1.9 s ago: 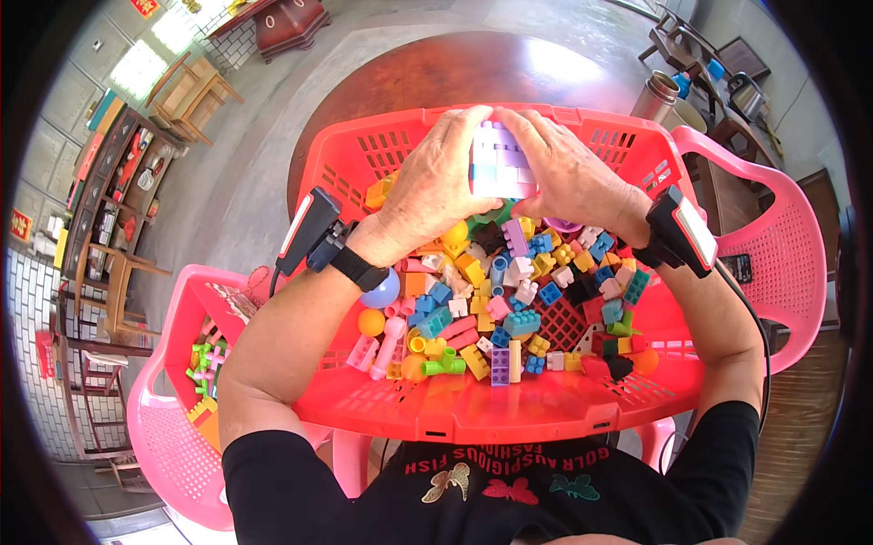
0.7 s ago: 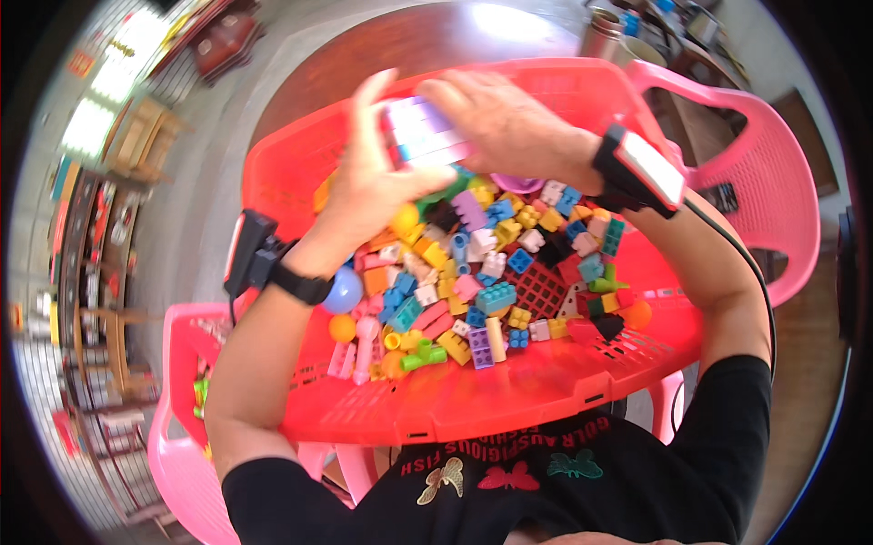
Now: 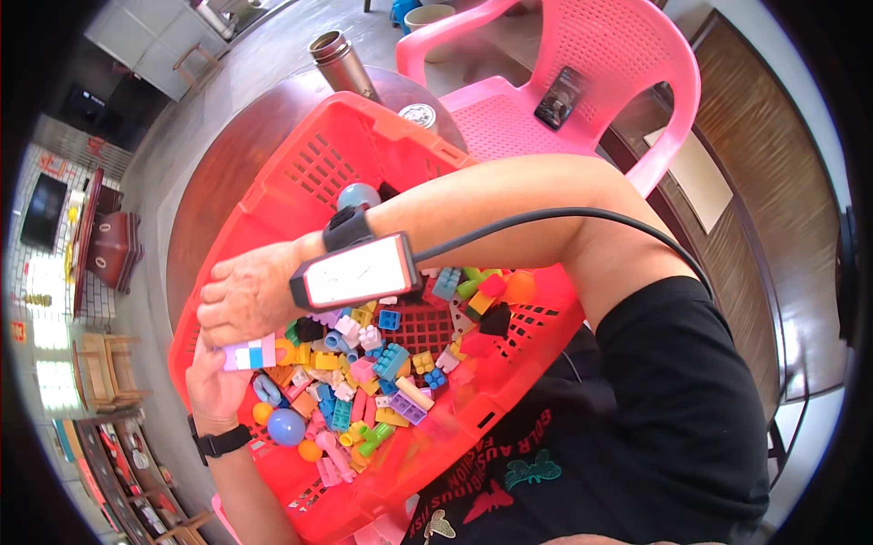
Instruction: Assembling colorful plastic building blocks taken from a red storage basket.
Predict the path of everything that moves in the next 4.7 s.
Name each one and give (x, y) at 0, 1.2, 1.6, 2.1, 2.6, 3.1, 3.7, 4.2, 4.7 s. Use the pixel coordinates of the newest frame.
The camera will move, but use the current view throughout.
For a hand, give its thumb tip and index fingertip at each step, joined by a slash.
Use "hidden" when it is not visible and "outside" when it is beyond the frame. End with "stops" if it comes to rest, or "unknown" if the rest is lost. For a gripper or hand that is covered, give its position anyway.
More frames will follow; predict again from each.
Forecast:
lilac, pink and white block stack: (250, 354) hidden hidden (252, 328) (260, 337) (251, 332) (252, 329) (247, 325) (250, 317)
left hand: (211, 350)/(233, 300) (269, 356)/(272, 320) (265, 355)/(264, 316) (273, 325)/(243, 296) (291, 342)/(241, 302) (279, 340)/(232, 299) (284, 339)/(241, 301) (280, 336)/(232, 298) (286, 326)/(231, 291)
right hand: (240, 332)/(218, 333) (251, 345)/(231, 339) (249, 352)/(234, 339) (268, 319)/(240, 290) (285, 311)/(258, 276) (284, 315)/(257, 278) (272, 324)/(243, 285) (274, 329)/(244, 287) (281, 326)/(250, 281)

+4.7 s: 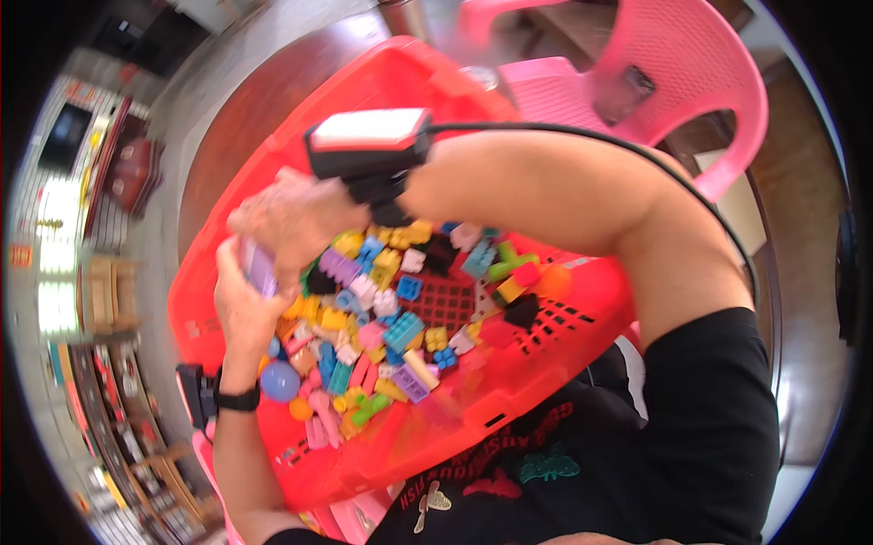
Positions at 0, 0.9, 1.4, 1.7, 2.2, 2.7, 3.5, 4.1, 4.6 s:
lilac, pink and white block stack: (258, 266) (227, 251) (222, 250) (224, 251) (230, 248) (235, 258) (243, 257) (258, 253) (256, 238)
long purple block: (340, 267) (340, 267) (340, 267) (350, 279) (309, 245) (294, 297) stops
left hand: (296, 279)/(242, 236) (210, 238)/(237, 226) (179, 242)/(236, 219) (182, 243)/(235, 220) (196, 241)/(235, 221) (207, 249)/(230, 223) (231, 244)/(225, 233) (239, 243)/(237, 230) (230, 241)/(237, 225)
right hand: (290, 279)/(263, 227) (362, 222)/(346, 217) (342, 249)/(325, 254) (350, 257)/(340, 256) (308, 226)/(300, 221) (355, 238)/(350, 214) (346, 236)/(342, 230) (332, 230)/(328, 226) (297, 187)/(279, 185)

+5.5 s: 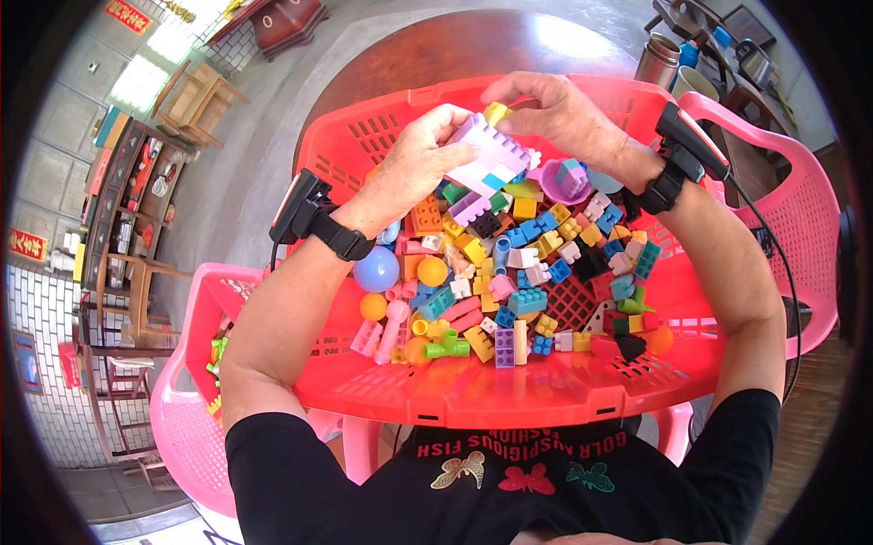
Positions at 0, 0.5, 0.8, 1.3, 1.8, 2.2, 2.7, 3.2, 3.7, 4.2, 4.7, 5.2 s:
lilac, pink and white block stack: (488, 157) (482, 167) (475, 182) (482, 189) (472, 177) (462, 132) (460, 131) (460, 136) (463, 144) (467, 154) (473, 159) (476, 148)
small yellow block: (496, 113) (495, 128) (496, 141) (500, 155) (483, 133) (441, 92) (435, 87) (434, 92) (443, 103) (451, 113) (459, 118) (458, 112)
small white block: (532, 158) (532, 158) (532, 158) (532, 158) (532, 158) hidden hidden hidden hidden (513, 104) (507, 111) (489, 113)
left hand: (476, 146)/(483, 126) (482, 154)/(480, 141) (484, 165)/(476, 150) (494, 174)/(479, 152) (477, 153)/(467, 132) (443, 102)/(449, 95) (440, 94)/(452, 87) (445, 100)/(457, 94) (459, 117)/(462, 106) (473, 143)/(470, 122) (478, 150)/(480, 123) (481, 144)/(477, 113)
right hand: (501, 121)/(488, 101) (497, 139)/(491, 121) (495, 155)/(497, 138) (501, 168)/(496, 144) (492, 140)/(487, 104) (534, 170)/(528, 153) (534, 175)/(517, 157) (533, 171)/(512, 151) (519, 171)/(505, 158) (515, 109)/(518, 97) (516, 122)/(500, 106) (495, 122)/(492, 109)

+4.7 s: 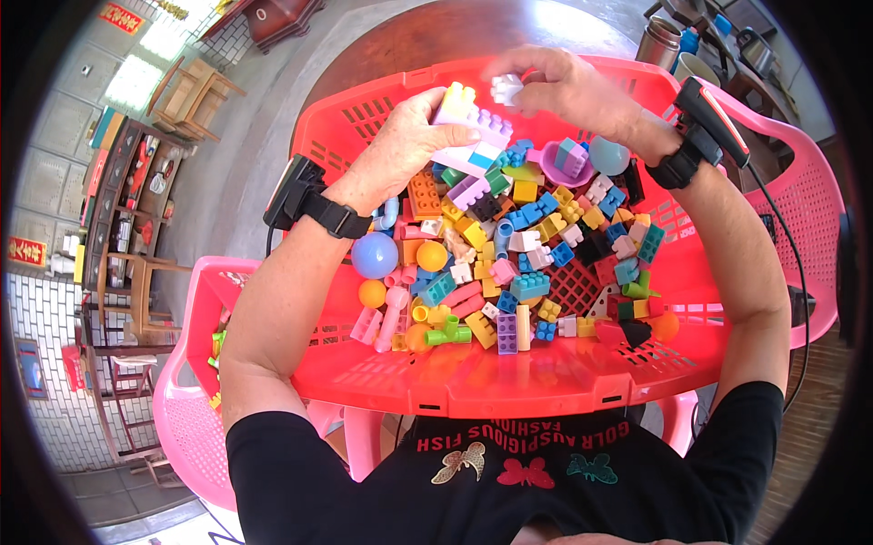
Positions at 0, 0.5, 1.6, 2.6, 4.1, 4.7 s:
lilac, pink and white block stack: (472, 140) (475, 129) (477, 149) (469, 114) (481, 115) (481, 136)
small yellow block: (457, 99) (456, 93) (467, 95) (436, 75) (445, 81) (455, 90)
small white block: (506, 90) (488, 92) (488, 112) (464, 75) (472, 76) (484, 91)
left hand: (478, 132)/(479, 105) (480, 125)/(476, 94) (487, 132)/(472, 118) (487, 127)/(452, 67) (499, 153)/(446, 53) (474, 148)/(500, 98)
right hand: (515, 103)/(498, 87) (494, 102)/(491, 89) (490, 130)/(492, 114) (498, 147)/(470, 58) (503, 136)/(477, 61) (496, 124)/(479, 70)

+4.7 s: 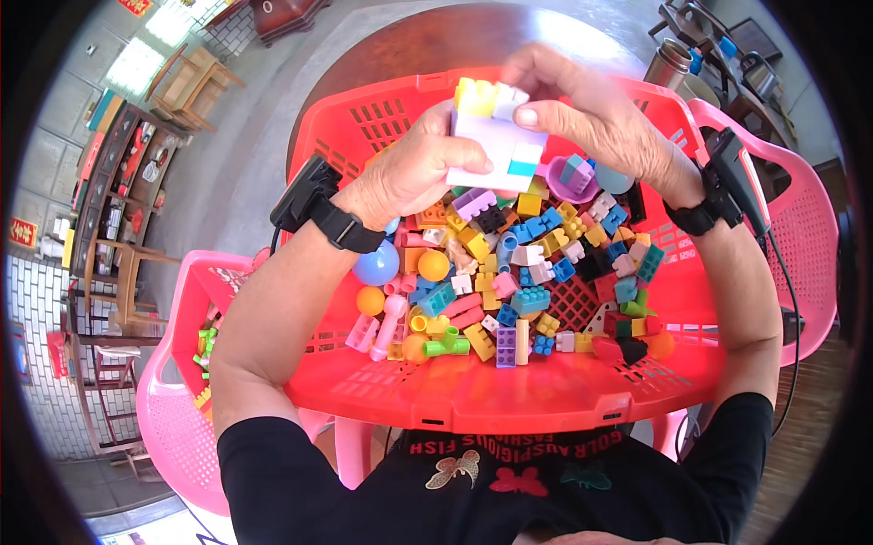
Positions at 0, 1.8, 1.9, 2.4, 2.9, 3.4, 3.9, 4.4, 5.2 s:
lilac, pink and white block stack: (496, 147) (510, 126) (510, 125) (519, 137) (505, 123) (501, 158) (479, 124) (474, 119) (468, 106)
small yellow block: (475, 98) (556, 111) (557, 110) (570, 125) (532, 82) (519, 122) (480, 85) (461, 72) (462, 68)
small white block: (509, 102) (545, 147) (546, 146) (553, 166) (530, 113) (521, 142) (484, 109) (483, 99) (486, 87)
small blue block: (551, 218) (551, 218) (551, 218) (551, 218) (551, 218) (551, 218) (551, 218) (543, 181) (518, 94)
left hand: (490, 159)/(516, 110) (513, 131)/(508, 67) (513, 131)/(507, 63) (519, 152)/(528, 71) (491, 104)/(516, 100) (508, 120)/(519, 109) (474, 79)/(485, 76) (455, 70)/(485, 81) (462, 83)/(457, 74)
right hand: (515, 136)/(500, 80) (550, 167)/(486, 66) (552, 169)/(486, 64) (554, 187)/(488, 82) (530, 104)/(496, 71) (498, 169)/(476, 109) (524, 149)/(514, 93) (545, 226)/(529, 211) (521, 106)/(520, 88)

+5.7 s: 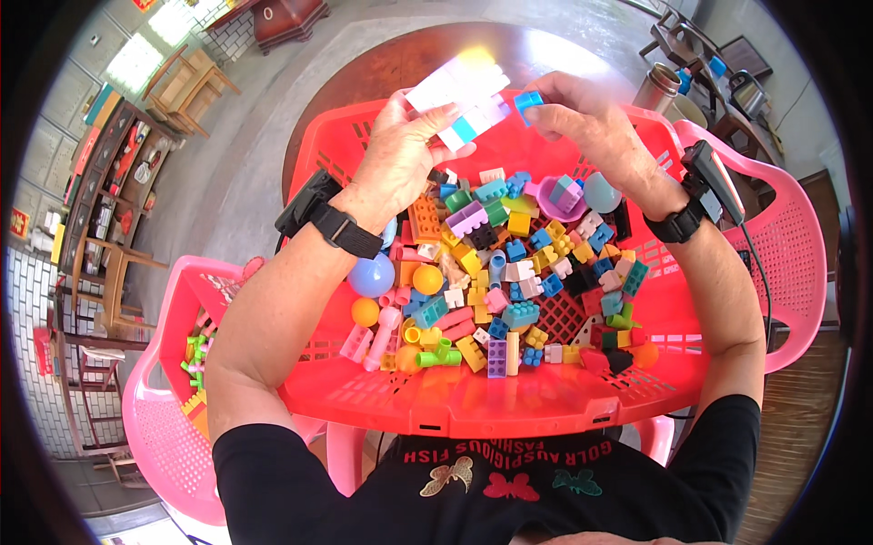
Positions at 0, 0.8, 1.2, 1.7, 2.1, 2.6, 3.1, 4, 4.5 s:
lilac, pink and white block stack: (461, 101) (471, 112) (472, 114) (465, 108) (482, 121) (478, 122) (497, 118) (501, 140) (503, 149)
small yellow block: (476, 60) (495, 70) (501, 79) (478, 62) (463, 116) (457, 137) (465, 160) (474, 189) (475, 198)
small white block: (491, 80) (510, 95) (511, 108) (499, 86) (496, 116) (489, 135) (504, 161) (494, 187) (495, 196)
small blue block: (529, 106) (526, 117) (525, 132) (525, 107) (532, 113) (526, 136) (544, 160) (529, 183) (531, 191)
left hand: (456, 104)/(442, 92) (472, 117)/(454, 88) (482, 125)/(453, 90) (470, 106)/(470, 72) (485, 149)/(480, 115) (501, 150)/(459, 87) (513, 191)/(459, 53) (490, 194)/(482, 91) (487, 203)/(491, 99)
right hand: (529, 115)/(525, 103) (526, 119)/(527, 110) (521, 136)/(530, 128) (523, 107)/(521, 107) (529, 128)/(524, 101) (528, 164)/(515, 103) (523, 205)/(508, 57) (525, 205)/(498, 73) (523, 206)/(506, 96)

